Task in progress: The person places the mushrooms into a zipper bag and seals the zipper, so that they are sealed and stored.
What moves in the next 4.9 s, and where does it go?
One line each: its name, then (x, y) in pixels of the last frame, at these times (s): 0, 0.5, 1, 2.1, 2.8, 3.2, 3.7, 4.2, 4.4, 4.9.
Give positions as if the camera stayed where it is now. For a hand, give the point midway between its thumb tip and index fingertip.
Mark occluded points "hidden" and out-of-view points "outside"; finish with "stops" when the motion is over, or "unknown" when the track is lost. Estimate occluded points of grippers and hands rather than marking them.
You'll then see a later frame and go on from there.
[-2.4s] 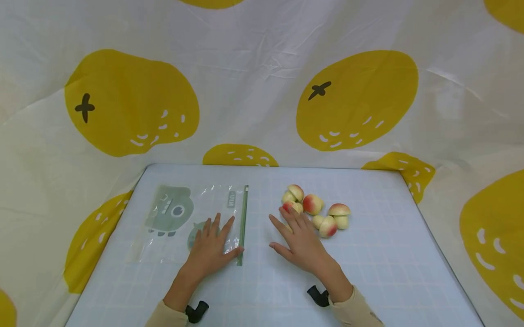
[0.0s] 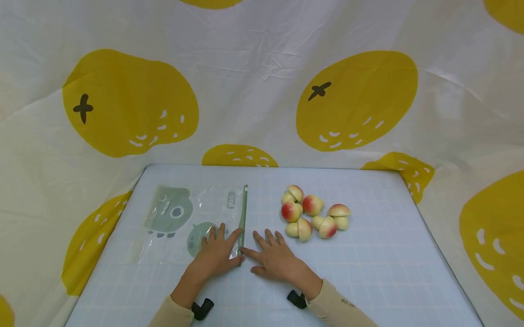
left hand: (240, 245) (236, 241) (227, 240) (225, 242) (227, 239) stops

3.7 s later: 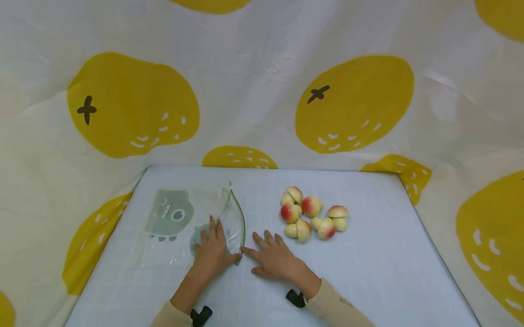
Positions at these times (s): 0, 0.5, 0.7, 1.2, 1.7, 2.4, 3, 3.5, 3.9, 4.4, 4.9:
cream mushroom with red-tipped cap: (337, 217) (337, 217) (337, 217) (337, 217) (337, 217) (337, 217) (337, 217) (337, 217) (339, 217) (340, 215) (339, 204)
right hand: (245, 263) (246, 262) (246, 260) (252, 248) (279, 235) (324, 217) (341, 206) (344, 208) (342, 210) (344, 208) (344, 199)

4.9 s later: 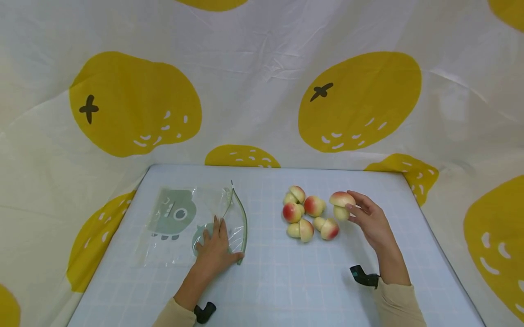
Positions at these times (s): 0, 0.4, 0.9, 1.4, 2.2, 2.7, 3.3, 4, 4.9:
cream mushroom with red-tipped cap: (342, 204) (321, 203) (284, 199) (253, 204) (240, 215) (236, 213) (215, 203) (207, 202) (207, 202)
right hand: (348, 199) (326, 197) (288, 194) (254, 200) (237, 212) (236, 208) (224, 209) (218, 210) (246, 215)

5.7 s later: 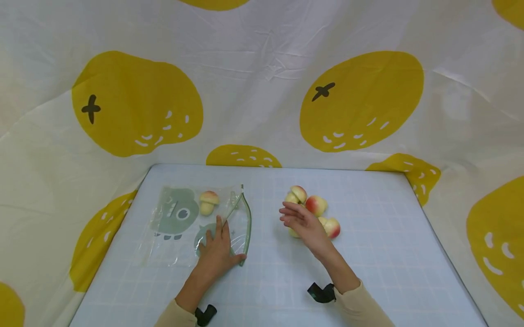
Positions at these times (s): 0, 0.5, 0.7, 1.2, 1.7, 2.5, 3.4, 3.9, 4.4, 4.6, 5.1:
cream mushroom with red-tipped cap: (330, 227) (330, 227) (330, 227) (330, 227) (330, 227) (328, 227) (328, 227) (329, 223) (324, 217) (318, 214) (302, 212)
right hand: (283, 214) (304, 211) (314, 208) (336, 206) (343, 210) (334, 223) (332, 225) (335, 223) (329, 217) (323, 213) (307, 211)

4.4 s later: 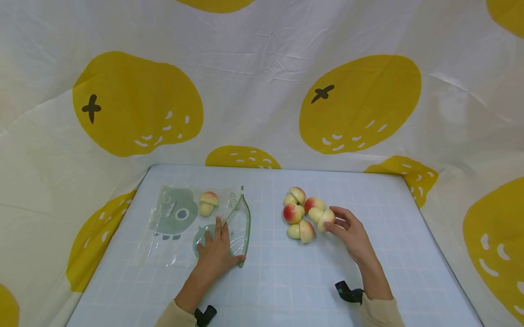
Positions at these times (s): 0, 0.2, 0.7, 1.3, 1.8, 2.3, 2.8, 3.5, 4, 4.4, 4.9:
cream mushroom with red-tipped cap: (209, 203) (209, 203) (209, 203) (209, 203) (209, 203) (209, 203) (209, 203) (209, 203) (197, 201) (188, 201) (190, 201)
cream mushroom with red-tipped cap: (323, 218) (317, 215) (301, 213) (272, 210) (251, 213) (243, 216) (240, 214) (220, 209) (212, 205) (205, 204) (206, 205)
right hand: (328, 218) (322, 214) (306, 212) (276, 209) (252, 210) (241, 214) (237, 212) (230, 214) (227, 211) (220, 210) (230, 212)

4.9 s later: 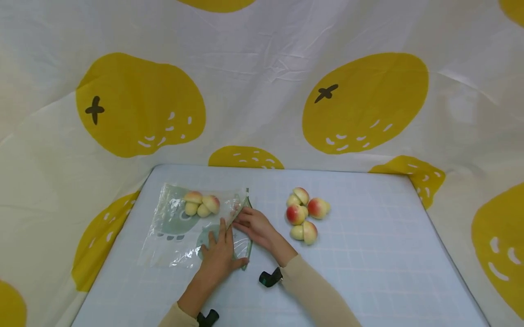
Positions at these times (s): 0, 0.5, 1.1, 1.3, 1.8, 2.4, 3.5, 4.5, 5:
right hand: (233, 213) (246, 216) (260, 219) (267, 219) (279, 218) (300, 212) (329, 199) (327, 203) (324, 206)

